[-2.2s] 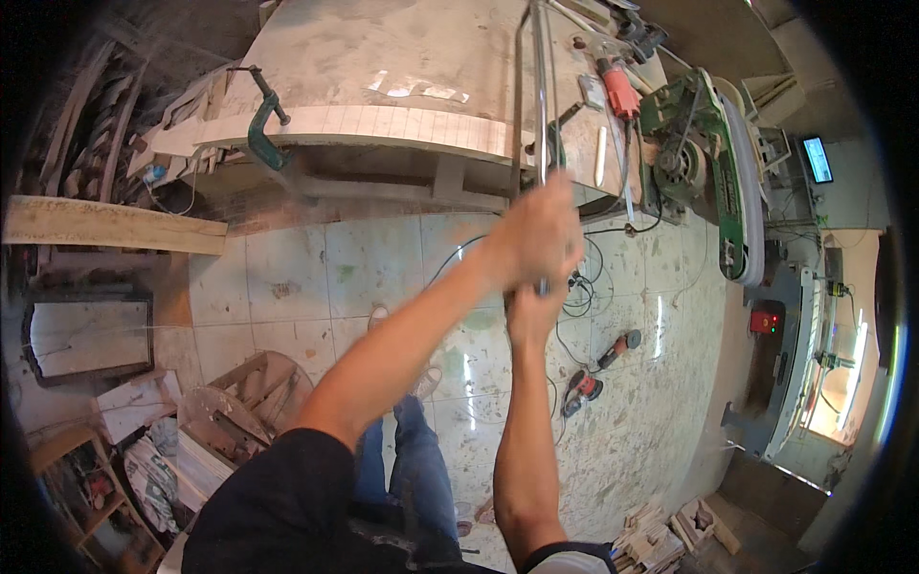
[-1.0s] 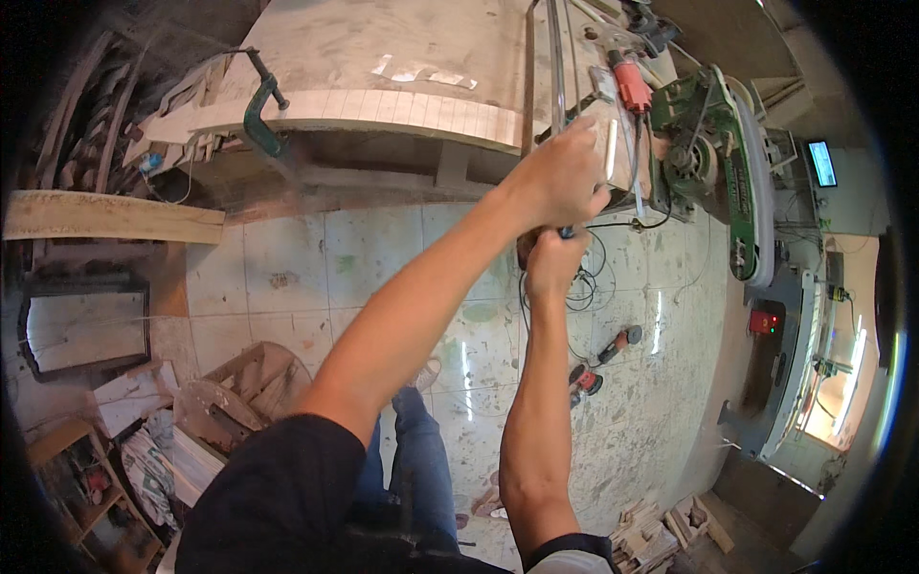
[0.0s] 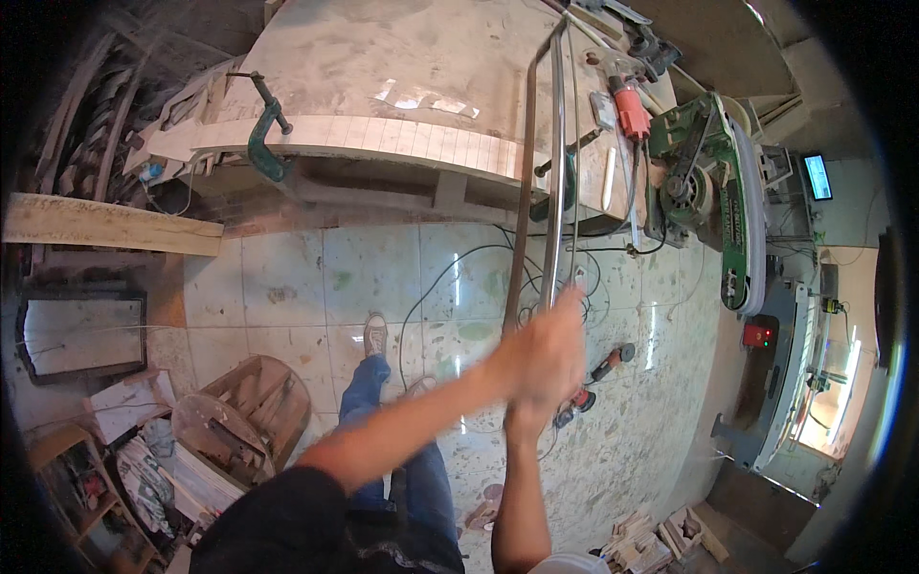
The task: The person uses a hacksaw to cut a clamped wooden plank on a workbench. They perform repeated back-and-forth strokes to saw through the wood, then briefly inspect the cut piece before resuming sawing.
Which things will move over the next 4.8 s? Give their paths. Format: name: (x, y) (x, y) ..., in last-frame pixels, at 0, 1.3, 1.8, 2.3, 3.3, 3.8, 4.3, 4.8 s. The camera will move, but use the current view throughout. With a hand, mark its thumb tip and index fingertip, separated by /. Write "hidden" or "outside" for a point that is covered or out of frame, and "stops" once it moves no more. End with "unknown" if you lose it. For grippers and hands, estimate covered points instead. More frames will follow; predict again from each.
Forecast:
metal-framed hacksaw: (551, 179) (557, 134) (550, 219) (583, 195) (573, 240) (564, 219) (552, 233) (553, 208)
left hand: (574, 356)/(562, 356) (577, 262)/(567, 255) (554, 396)/(562, 376) (604, 324)/(592, 325) (584, 384)/(573, 388) (578, 391)/(567, 394) (553, 436)/(545, 434) (562, 397)/(557, 394)
right hand: (522, 329)/(545, 320) (516, 294)/(531, 281) (532, 360)/(554, 366) (551, 342)/(569, 313) (525, 398)/(530, 390) (519, 403)/(527, 390) (503, 439)/(538, 411) (514, 394)/(553, 367)

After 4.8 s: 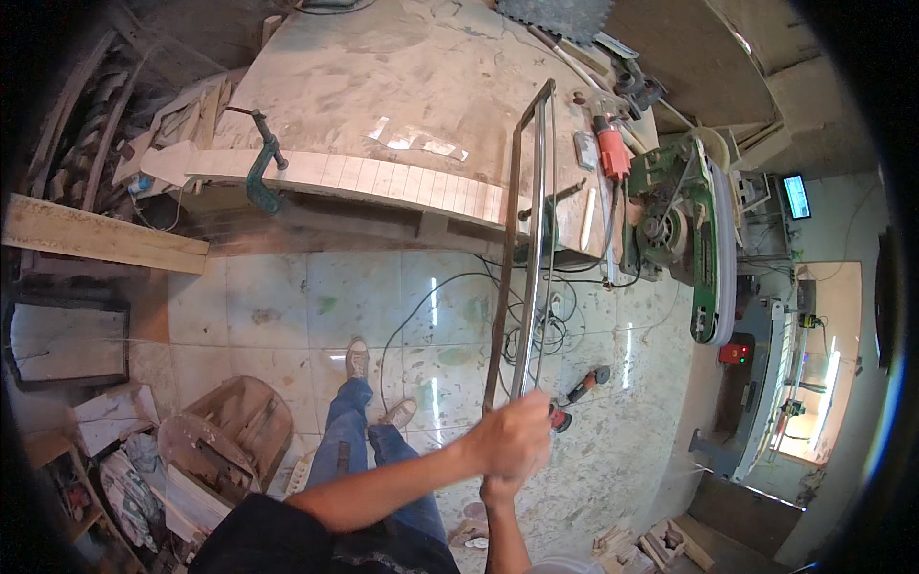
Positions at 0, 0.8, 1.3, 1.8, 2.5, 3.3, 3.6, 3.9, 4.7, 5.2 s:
metal-framed hacksaw: (530, 251) (531, 185) (531, 247) (516, 256) (554, 262) (560, 326) (485, 422) (465, 437) (462, 431) (468, 439)
left hand: (537, 426)/(532, 424) (558, 336)/(549, 335) (543, 432)/(531, 431) (511, 438)/(504, 434) (555, 405)/(547, 406) (440, 318)/(444, 299) (486, 220)/(493, 188) (499, 210)/(492, 178) (477, 182)/(471, 168) (380, 416)/(374, 408)
right hand: (492, 424)/(527, 397) (509, 346)/(528, 333) (495, 460)/(526, 422) (472, 434)/(492, 414) (511, 414)/(532, 387) (519, 515)/(537, 494) (512, 544)/(519, 529) (459, 508)/(464, 507) (458, 486)/(458, 486) (469, 508)/(473, 519)

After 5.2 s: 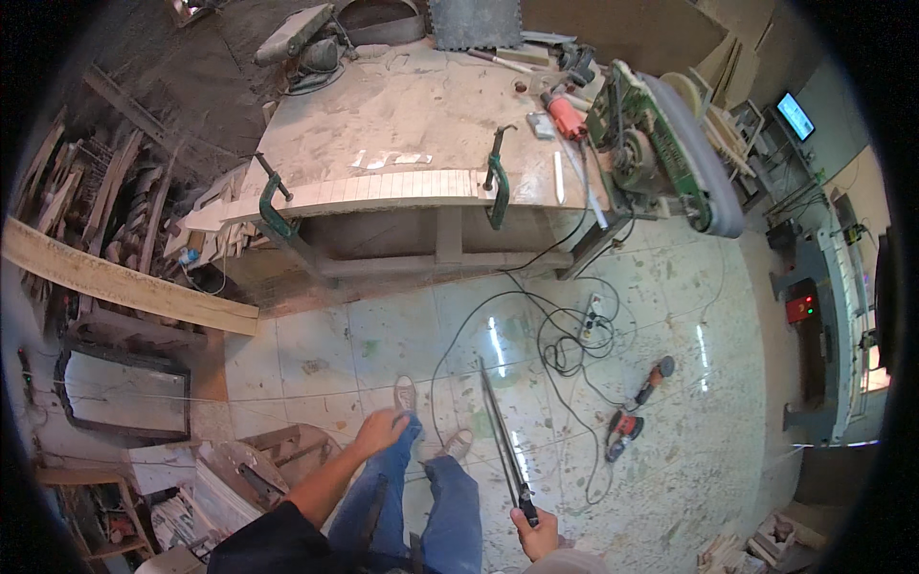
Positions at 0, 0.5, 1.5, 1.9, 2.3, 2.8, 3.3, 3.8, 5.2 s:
metal-framed hacksaw: (501, 435) (481, 289) (468, 183) (460, 184) (461, 187) (463, 188) (461, 165) (461, 177) (450, 127)
left hand: (407, 422)/(403, 418) (424, 418)/(418, 426) (504, 345)/(505, 328) (499, 345)/(500, 331) (500, 353)/(501, 337) (510, 351)/(502, 340) (500, 309)/(488, 307) (499, 336)/(484, 335) (493, 230)/(481, 237)
right hand: (512, 514)/(520, 529) (539, 523)/(546, 526) (482, 351)/(486, 351) (483, 348)/(486, 347) (489, 349)/(492, 345) (471, 368)/(508, 343) (474, 338)/(487, 335) (469, 361)/(494, 339) (466, 268)/(469, 273)

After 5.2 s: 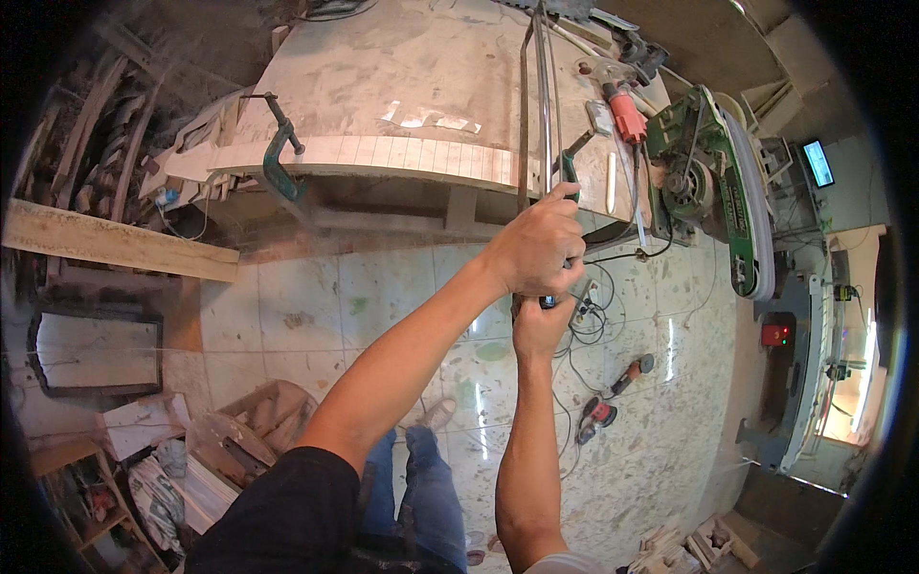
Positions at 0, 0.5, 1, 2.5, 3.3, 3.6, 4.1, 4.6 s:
metal-framed hacksaw: (543, 118) (546, 202) (542, 131) (542, 157) (543, 110) (546, 195) (544, 229) (552, 233)
left hand: (574, 259)/(560, 263) (559, 401)/(548, 401) (567, 300)/(553, 299) (559, 344)/(548, 343) (574, 269)/(561, 269) (567, 398)/(559, 387) (554, 446)/(549, 440) (563, 449)/(556, 442)
right hand: (523, 280)/(522, 283) (519, 401)/(529, 386) (518, 322)/(525, 319) (520, 359)/(533, 342) (523, 293)/(524, 296) (523, 410)/(542, 380) (544, 374)/(545, 380) (520, 430)/(544, 398)

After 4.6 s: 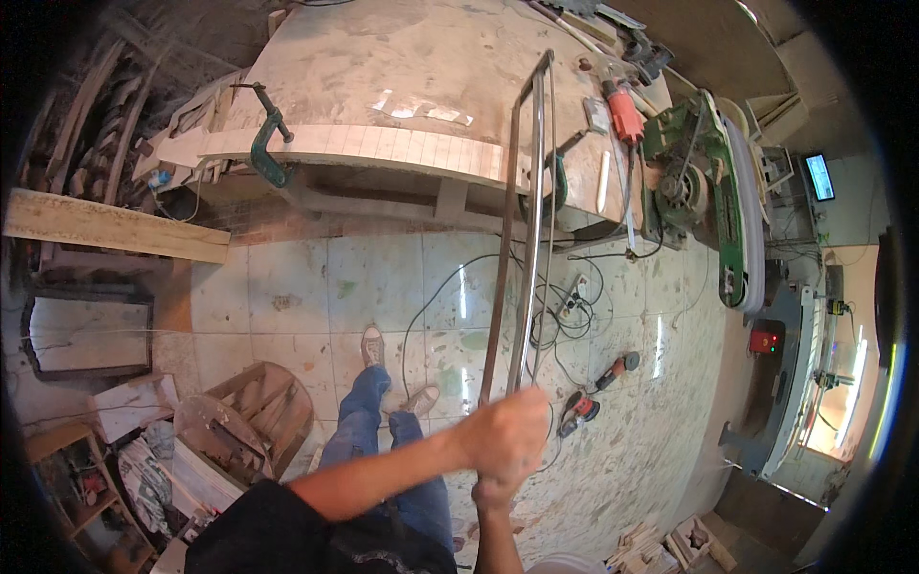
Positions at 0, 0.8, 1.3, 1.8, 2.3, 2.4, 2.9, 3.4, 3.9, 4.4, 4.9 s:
metal-framed hacksaw: (530, 227) (527, 107) (529, 140) (518, 187) (530, 222) (517, 131) (522, 185) (530, 227) (526, 226) (518, 192) (526, 143)
left hand: (532, 445)/(525, 439) (556, 263)/(539, 257) (542, 310)/(531, 301) (527, 372)/(516, 366) (527, 438)/(526, 432) (538, 300)/(525, 295) (539, 374)/(531, 367) (532, 449)/(525, 442) (520, 449)/(519, 442) (525, 382)/(517, 376) (549, 305)/(538, 298)
right hand: (490, 425)/(515, 393) (509, 277)/(509, 276) (502, 311)/(515, 297) (497, 359)/(502, 351) (505, 369)/(513, 370) (493, 308)/(496, 304) (500, 350)/(524, 339) (494, 408)/(517, 385) (484, 415)/(505, 391) (480, 383)/(496, 363) (506, 314)/(510, 310)

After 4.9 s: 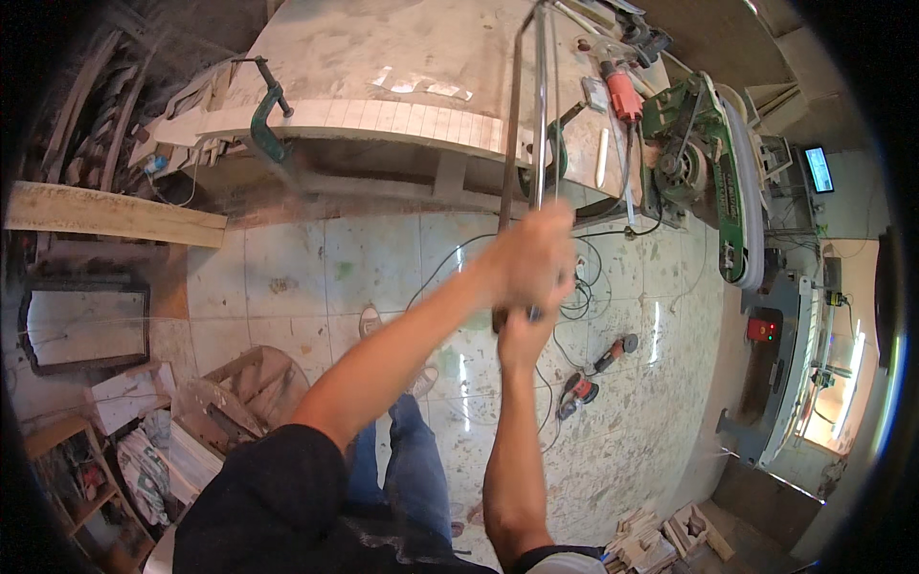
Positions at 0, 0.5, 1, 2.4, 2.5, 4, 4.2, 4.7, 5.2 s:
metal-framed hacksaw: (537, 122) (541, 90) (542, 82) (538, 205) (540, 214) (541, 124) (537, 213) (533, 202) (532, 183)
left hand: (557, 281)/(547, 273) (567, 233)/(554, 224) (569, 204)/(551, 195) (540, 404)/(533, 398) (540, 416)/(533, 410) (550, 291)/(541, 283) (528, 412)/(529, 400) (531, 394)/(530, 383) (538, 379)/(530, 371)
right hand: (515, 289)/(518, 285) (515, 258)/(514, 250) (516, 225)/(515, 237) (496, 391)/(514, 373) (500, 389)/(517, 375) (505, 294)/(514, 281) (501, 365)/(515, 365) (496, 313)/(508, 310) (524, 342)/(522, 349)

